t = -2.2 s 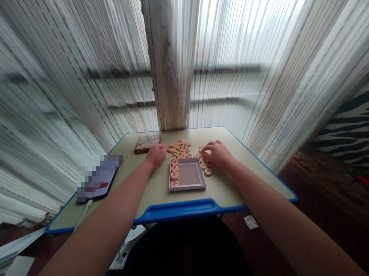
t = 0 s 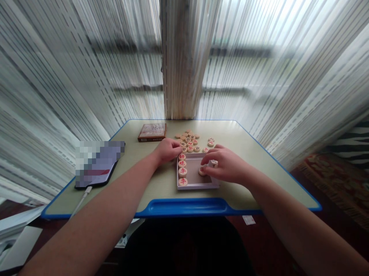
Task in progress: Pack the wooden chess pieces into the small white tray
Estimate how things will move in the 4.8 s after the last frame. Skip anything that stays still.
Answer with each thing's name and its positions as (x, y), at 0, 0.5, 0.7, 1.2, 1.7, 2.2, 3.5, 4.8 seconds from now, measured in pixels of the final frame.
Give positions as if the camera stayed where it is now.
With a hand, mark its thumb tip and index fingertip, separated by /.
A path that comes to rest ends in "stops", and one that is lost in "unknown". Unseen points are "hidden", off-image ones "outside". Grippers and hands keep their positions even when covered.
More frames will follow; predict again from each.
round wooden chess piece with red horse character: (202, 171) (194, 169) (188, 173) (180, 180) (180, 180) (180, 180) (183, 184) (183, 184)
left hand: (181, 149)/(179, 155) (183, 149)/(180, 154) (183, 148)/(180, 154) (183, 146)/(182, 153) (183, 147)/(181, 153) (182, 147)/(181, 153) (168, 140)/(173, 129) (182, 146)/(187, 142)
right hand: (203, 168)/(200, 167) (194, 174)/(197, 170) (187, 179)/(189, 172) (181, 188)/(185, 179) (186, 185)/(182, 182) (184, 180)/(183, 178) (217, 149)/(218, 141) (215, 146)/(208, 144)

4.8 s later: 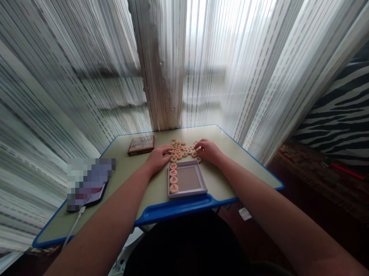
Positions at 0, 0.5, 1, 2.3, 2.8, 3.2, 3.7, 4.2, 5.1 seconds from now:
left hand: (170, 155)/(174, 150) (165, 153)/(171, 145) (165, 152)/(171, 149) (170, 156)/(172, 151) (168, 148)/(169, 152) (168, 147)/(167, 153) (165, 148)/(163, 153) (167, 149)/(164, 153) (168, 147)/(167, 151)
right hand: (200, 150)/(194, 150) (199, 139)/(193, 137) (185, 143)/(182, 142) (173, 151)/(171, 150) (185, 144)/(186, 144) (174, 146)/(172, 144) (175, 149)/(172, 150) (172, 145)/(171, 145) (178, 141)/(176, 140)

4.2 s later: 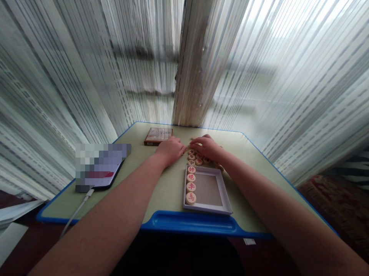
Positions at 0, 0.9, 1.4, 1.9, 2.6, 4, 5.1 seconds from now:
left hand: (187, 148)/(181, 152) (188, 147)/(184, 150) (187, 144)/(190, 143) (187, 146)/(192, 144) (184, 145)/(190, 144) (183, 149)/(184, 153) (185, 160)/(185, 164)
right hand: (192, 145)/(190, 145) (198, 142)/(195, 140) (195, 144)/(192, 141) (195, 138)/(193, 136) (195, 143)/(190, 143) (204, 172)/(201, 169) (200, 176)/(206, 176)

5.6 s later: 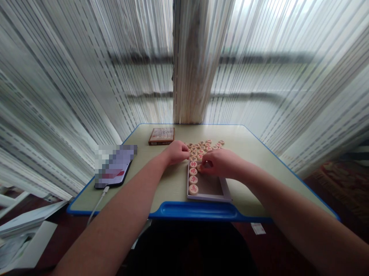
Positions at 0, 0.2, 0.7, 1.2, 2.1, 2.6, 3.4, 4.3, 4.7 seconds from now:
left hand: (188, 156)/(188, 159) (188, 156)/(188, 159) (188, 156)/(189, 159) (188, 156)/(188, 161) (188, 157)/(188, 161) (189, 152)/(192, 153) (189, 152)/(191, 154) (188, 151)/(191, 154) (188, 150)/(191, 150)
right hand: (202, 169)/(207, 167) (202, 169)/(207, 167) (201, 168)/(205, 167) (203, 169)/(202, 169) (205, 168)/(203, 168) (222, 141)/(213, 139) (223, 146)/(217, 144) (220, 158)/(218, 156) (215, 144)/(211, 144)

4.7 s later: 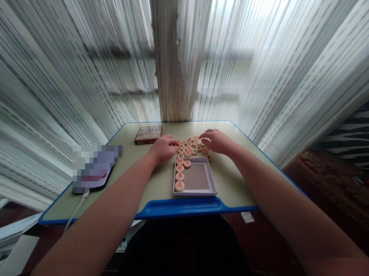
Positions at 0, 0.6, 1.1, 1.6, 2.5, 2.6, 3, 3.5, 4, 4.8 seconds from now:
left hand: (175, 147)/(179, 147) (176, 146)/(178, 142) (168, 145)/(178, 143) (169, 145)/(178, 143) (166, 147)/(176, 144) (167, 146)/(176, 144) (169, 146)/(176, 144) (173, 146)/(179, 147) stops
right hand: (202, 139)/(199, 139) (198, 142)/(194, 140) (205, 139)/(199, 138) (217, 143)/(210, 142) (211, 152)/(206, 150) (209, 153)/(205, 151) (205, 141)/(198, 142) (194, 146)/(195, 144) (196, 146)/(194, 144) (195, 149)/(190, 150)

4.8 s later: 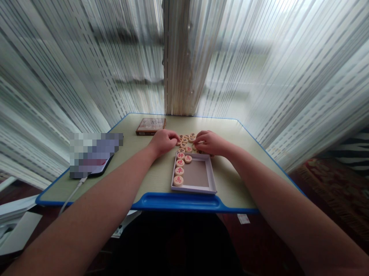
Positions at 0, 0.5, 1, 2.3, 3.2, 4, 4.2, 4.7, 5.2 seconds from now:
left hand: (174, 140)/(180, 142) (175, 140)/(180, 141) (176, 140)/(181, 142) (175, 141)/(181, 143) (176, 141)/(181, 143) (180, 150)/(186, 148) stops
right hand: (197, 145)/(192, 145) (193, 143)/(190, 139) (191, 153)/(187, 150) (193, 161)/(195, 158) (190, 159)/(190, 156) (191, 159)/(190, 157) (191, 159)/(190, 157) (190, 159)/(190, 156) (188, 160)/(184, 160)

